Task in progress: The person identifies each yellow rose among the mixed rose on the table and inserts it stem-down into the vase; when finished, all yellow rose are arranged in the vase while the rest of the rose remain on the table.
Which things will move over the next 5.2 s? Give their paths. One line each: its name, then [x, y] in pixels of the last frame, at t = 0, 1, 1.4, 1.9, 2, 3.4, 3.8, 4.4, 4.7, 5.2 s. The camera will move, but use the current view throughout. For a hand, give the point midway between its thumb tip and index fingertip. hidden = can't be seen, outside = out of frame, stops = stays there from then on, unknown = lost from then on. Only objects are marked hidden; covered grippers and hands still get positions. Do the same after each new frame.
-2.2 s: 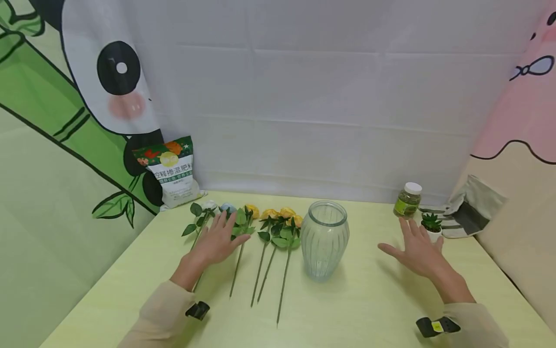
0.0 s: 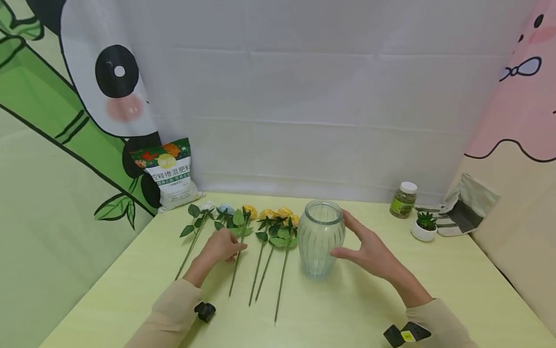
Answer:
yellow rose with leaves: [242, 239] [239, 229] [240, 218] [238, 213] [240, 210] [246, 176] [247, 177] [247, 179] [240, 171] [249, 168]
left hand: [236, 250] [231, 236] [233, 227] [233, 222] [233, 219] [246, 188] [244, 183] [241, 183] [236, 175] [246, 173]

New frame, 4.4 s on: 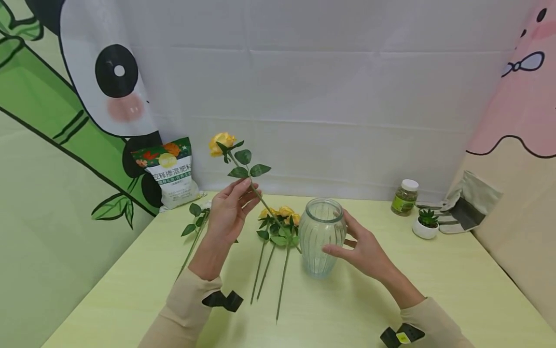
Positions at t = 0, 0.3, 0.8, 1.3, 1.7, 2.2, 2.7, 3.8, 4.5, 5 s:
yellow rose with leaves: [248, 178] [241, 169] [249, 167] [275, 177] [287, 182] [294, 184] [304, 190] [312, 197] [316, 203] [315, 202]
left hand: [242, 182] [237, 174] [246, 171] [267, 181] [279, 186] [284, 184] [295, 191] [304, 200] [302, 196] [294, 198]

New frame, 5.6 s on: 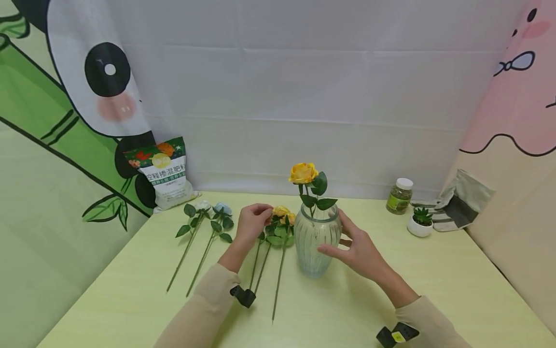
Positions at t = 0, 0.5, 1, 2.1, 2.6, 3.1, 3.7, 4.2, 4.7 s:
yellow rose with leaves: [260, 242] [260, 242] [258, 239] [242, 221] [244, 217] [248, 203] [250, 180] [246, 173] [254, 177]
left hand: [266, 209] [257, 217] [255, 224] [239, 200] [237, 194] [229, 182] [219, 166] [212, 161] [221, 163]

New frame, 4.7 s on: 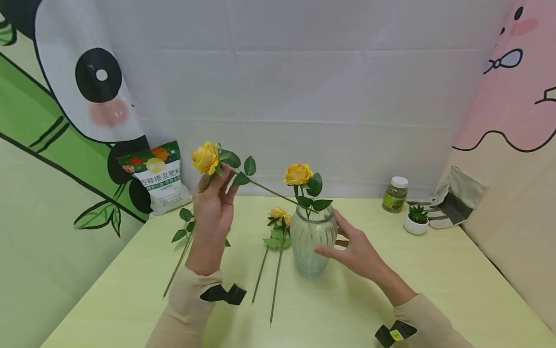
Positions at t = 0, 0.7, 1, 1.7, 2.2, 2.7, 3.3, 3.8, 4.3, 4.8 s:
yellow rose with leaves: [246, 179] [269, 186] [271, 186] [282, 189] [294, 194] [300, 201] stops
left hand: [215, 166] [240, 172] [245, 173] [256, 176] [273, 177] [284, 183] [291, 190] [292, 191] [290, 192] [282, 195]

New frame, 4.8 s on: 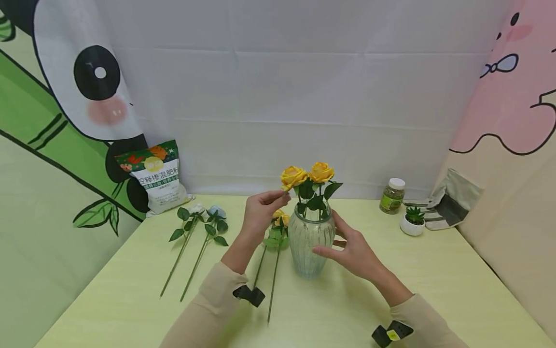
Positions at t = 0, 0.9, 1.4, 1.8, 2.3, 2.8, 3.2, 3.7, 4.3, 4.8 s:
yellow rose with bare stem: [265, 246] [265, 246] [265, 247] [265, 247] [261, 245] [258, 244] [254, 243] [245, 235] [242, 227] [242, 205]
left hand: [280, 195] [259, 218] [261, 228] [262, 229] [256, 226] [253, 222] [249, 219] [240, 211] [231, 201] [219, 183]

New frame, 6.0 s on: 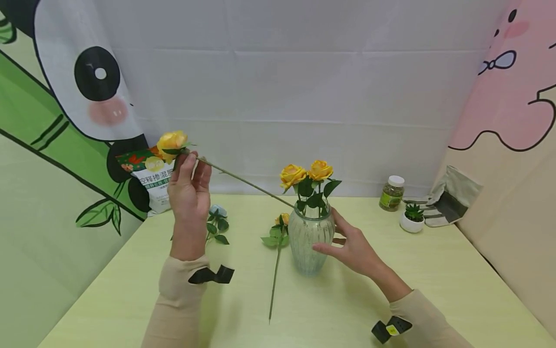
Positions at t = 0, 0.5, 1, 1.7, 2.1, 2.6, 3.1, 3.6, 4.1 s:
yellow rose with bare stem: [220, 169] [233, 170] [246, 173] [271, 182] [277, 185] [285, 190] [291, 193] [299, 202] [301, 202]
left hand: [184, 157] [200, 155] [217, 159] [245, 169] [251, 171] [261, 176] [272, 180] [286, 187] [289, 189]

